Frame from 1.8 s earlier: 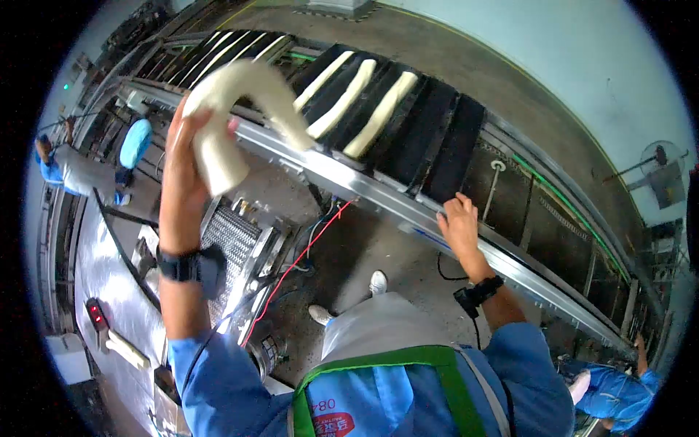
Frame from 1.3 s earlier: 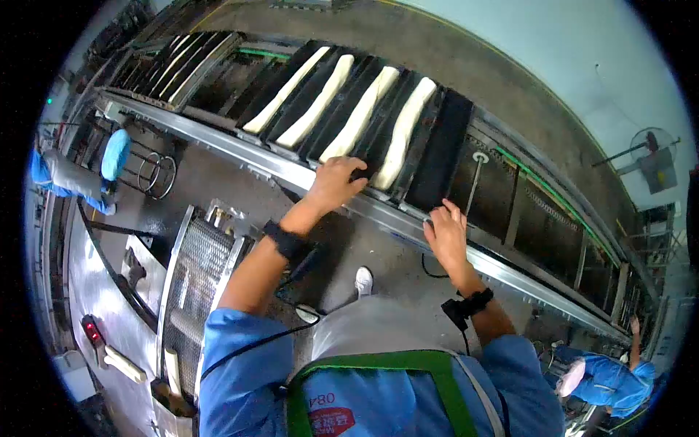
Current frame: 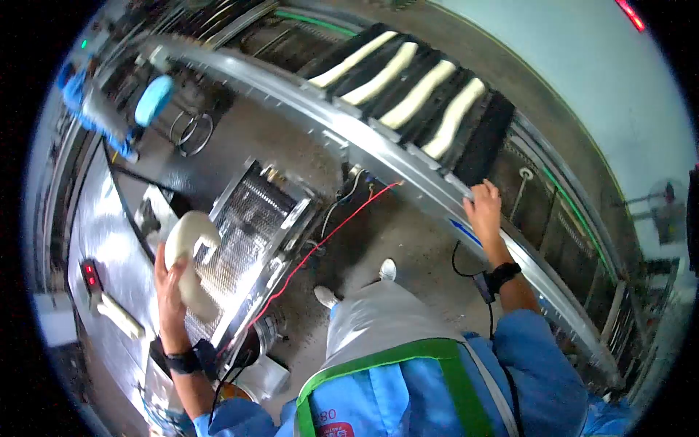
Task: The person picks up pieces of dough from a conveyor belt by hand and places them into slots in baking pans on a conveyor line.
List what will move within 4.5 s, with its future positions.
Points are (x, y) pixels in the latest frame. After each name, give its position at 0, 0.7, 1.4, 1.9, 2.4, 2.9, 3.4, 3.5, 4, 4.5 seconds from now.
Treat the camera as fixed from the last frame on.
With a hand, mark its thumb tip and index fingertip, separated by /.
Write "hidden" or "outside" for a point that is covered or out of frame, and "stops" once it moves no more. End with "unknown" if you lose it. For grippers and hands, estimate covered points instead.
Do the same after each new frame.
long pale dough log: (183, 243) (481, 131) stops
long pale dough log: hidden (181, 340) (181, 340) (185, 325) (194, 309) (202, 283) (198, 260) (200, 260) (229, 227) (269, 202)
long pale dough log: hidden hidden hidden hidden hidden hidden hidden (179, 351) (179, 351) (204, 311)
left hand: (180, 258)/(169, 241) (483, 154)/(472, 141) (294, 248)/(287, 234) (190, 341)/(177, 335) (189, 342)/(184, 336) (179, 325)/(184, 319) (187, 300)/(181, 281) (192, 289)/(185, 268) (182, 327)/(178, 307) (191, 347)/(184, 341)
right hand: (468, 200)/(474, 190) (478, 206)/(483, 197) (463, 208)/(470, 186) (416, 182)/(422, 157) (376, 205)/(379, 179) (387, 233)/(396, 209) (466, 252)/(472, 237) (443, 249)/(444, 233) (240, 272)/(233, 247) (222, 261)/(223, 243)

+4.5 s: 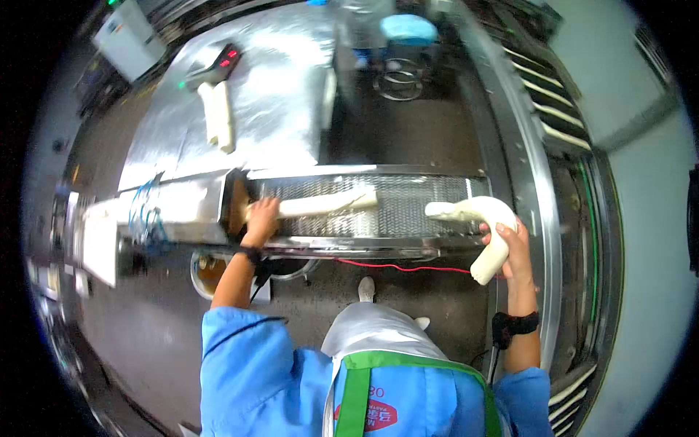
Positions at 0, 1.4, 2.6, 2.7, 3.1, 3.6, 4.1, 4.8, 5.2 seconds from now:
long pale dough log: (496, 213) outside (535, 409) stops
long pale dough log: (322, 203) (588, 239) outside (600, 363) stops
long pale dough log: hidden hidden hidden hidden hidden (254, 244) (277, 232) (306, 249) (404, 383)
left hand: (277, 213)/(276, 201) (604, 353)/(601, 334) outside outside (525, 421)/(529, 418) (325, 261)/(313, 244) (257, 230)/(256, 225) (278, 269)/(279, 252) (363, 400)/(373, 353)
right hand: (494, 225)/(490, 210) outside outside outside outside outside (514, 426)/(519, 426) (508, 400)/(521, 395) outside

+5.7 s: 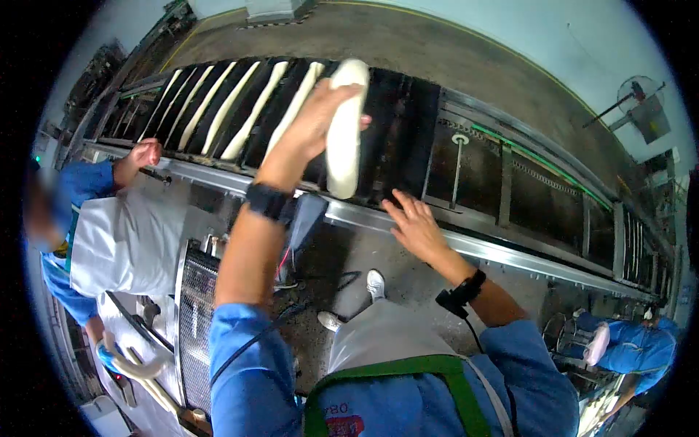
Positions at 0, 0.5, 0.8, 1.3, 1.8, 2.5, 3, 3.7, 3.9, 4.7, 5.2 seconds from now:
long pale dough log: (347, 115) (395, 101) (365, 111) (335, 115) (327, 115) (327, 115) (327, 115) hidden hidden hidden hidden
long pale dough log: hidden hidden (200, 312) (200, 312) (200, 312) (201, 377) (187, 368) (197, 374) (192, 356) (262, 377) outside
long pale dough log: hidden hidden hidden hidden hidden (192, 426) (192, 426) (192, 426) (204, 392) (188, 376) (201, 402)
left hand: (361, 91)/(358, 92) (372, 172)/(374, 157) (350, 163)/(357, 149) (318, 160)/(319, 155) (320, 172)/(316, 160) (226, 382)/(207, 375) (216, 361)/(212, 351) (220, 385)/(204, 380) (219, 410)/(207, 405) (189, 393)/(182, 378) (184, 393)/(169, 366)
right hand: (397, 230)/(390, 202) (386, 131)/(388, 119) (355, 90)/(361, 78) (339, 88)/(340, 89) (344, 108)/(347, 96) (320, 256)/(315, 245) (301, 312)/(298, 299) (219, 316)/(224, 313) (225, 303)/(229, 304) (298, 315)/(293, 305) (480, 387)/(464, 367)

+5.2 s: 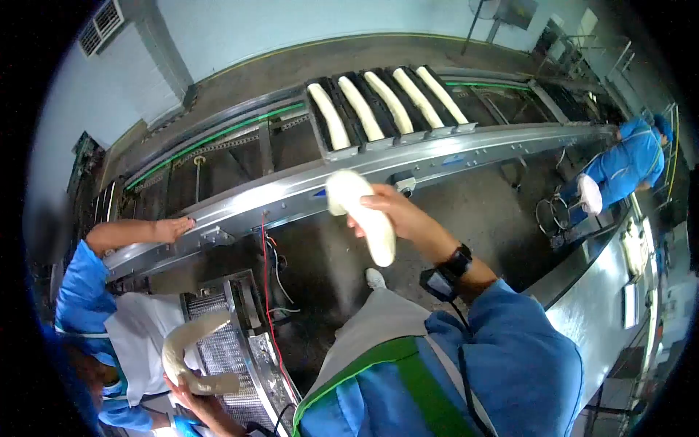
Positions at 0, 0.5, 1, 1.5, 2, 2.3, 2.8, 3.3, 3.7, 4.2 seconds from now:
long pale dough log: (356, 199) (486, 160) (494, 151) (521, 169) (551, 189) (585, 199) (589, 112) (466, 110) stops
long pale dough log: (177, 344) (186, 327) (276, 308) (414, 212) (477, 180) (476, 157) (493, 122) (509, 86) (534, 83) (552, 50)
left hand: (177, 373)/(167, 363) (189, 364)/(172, 354) (262, 350)/(230, 341) (369, 208)/(318, 205) (450, 150)/(407, 142) (463, 167)/(420, 161) (490, 132)/(455, 131) (513, 101)/(492, 93) (550, 84)/(540, 75) (535, 105)/(528, 94)
right hand: (353, 195)/(340, 198) (503, 145)/(483, 152) (538, 130)/(523, 134) (571, 144)/(557, 147) (598, 164)/(588, 166) (613, 174)/(605, 176) (600, 98)/(593, 97) (561, 90)/(562, 93) (553, 80)/(539, 72) (564, 50)/(558, 39)

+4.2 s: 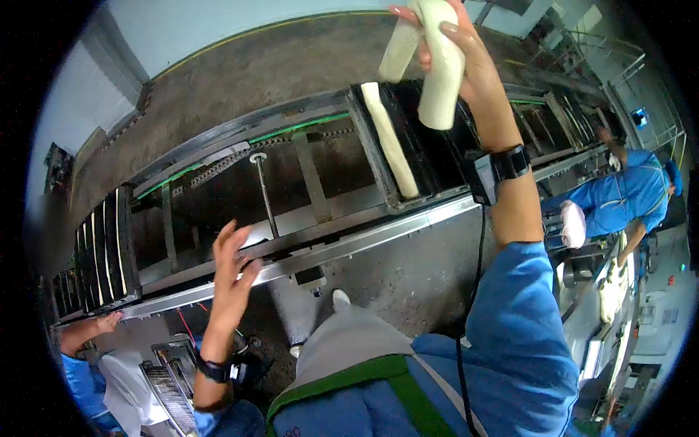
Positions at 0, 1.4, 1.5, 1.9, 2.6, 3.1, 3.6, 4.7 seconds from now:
long pale dough log: (437, 31) (313, 151) stops
long pale dough log: hidden outside outside outside outside (152, 429) (89, 282) (106, 312)
left hand: (258, 266)/(249, 232) (201, 375)/(190, 360) (204, 380)/(194, 367) (204, 418)/(194, 419) outside outside (92, 303)/(91, 279) (214, 430)/(210, 427)
right hand: (443, 28)/outside (262, 193)/(263, 181) (270, 197)/(273, 182) (302, 221)/(317, 200) (238, 272)/(229, 251) (248, 269)/(244, 248) (227, 278)/(223, 266) (178, 301)/(161, 286)

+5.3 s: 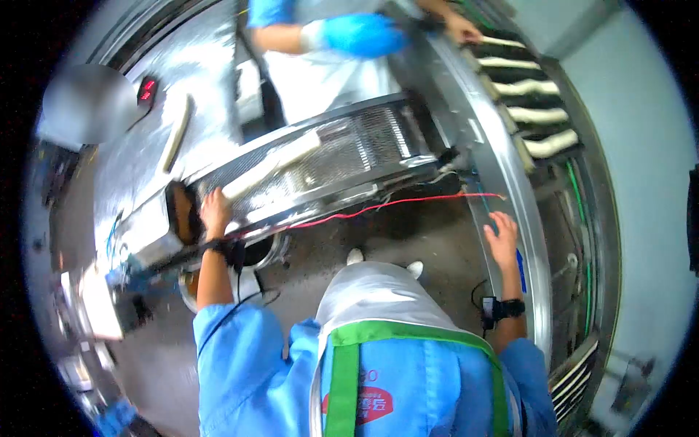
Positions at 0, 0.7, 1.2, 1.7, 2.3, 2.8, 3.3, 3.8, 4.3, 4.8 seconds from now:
long pale dough log: (268, 166) (331, 148) (396, 179) (490, 226) (496, 307) (520, 292) (630, 253) (604, 321) (593, 336) (571, 431)
long pale dough log: hidden hidden hidden hidden hidden (163, 238) (183, 223) (211, 210) (207, 220) (311, 204)
left hand: (225, 205)/(217, 190) (281, 179)/(279, 159) (335, 177)/(347, 172) (453, 201)/(454, 173) (393, 270)/(405, 251) (219, 262)/(212, 250) (185, 228)/(184, 232) (189, 220)/(183, 225) (192, 239)/(183, 218) (305, 180)/(329, 158)
right hand: (487, 228)/(493, 214) (487, 274)/(492, 269) (469, 260)/(472, 253) (445, 217)/(474, 183) (474, 295)/(491, 266) (519, 293)/(524, 277) (634, 287)/(627, 243) (610, 323)/(613, 295) (612, 343)/(613, 313) (572, 427)/(583, 414)

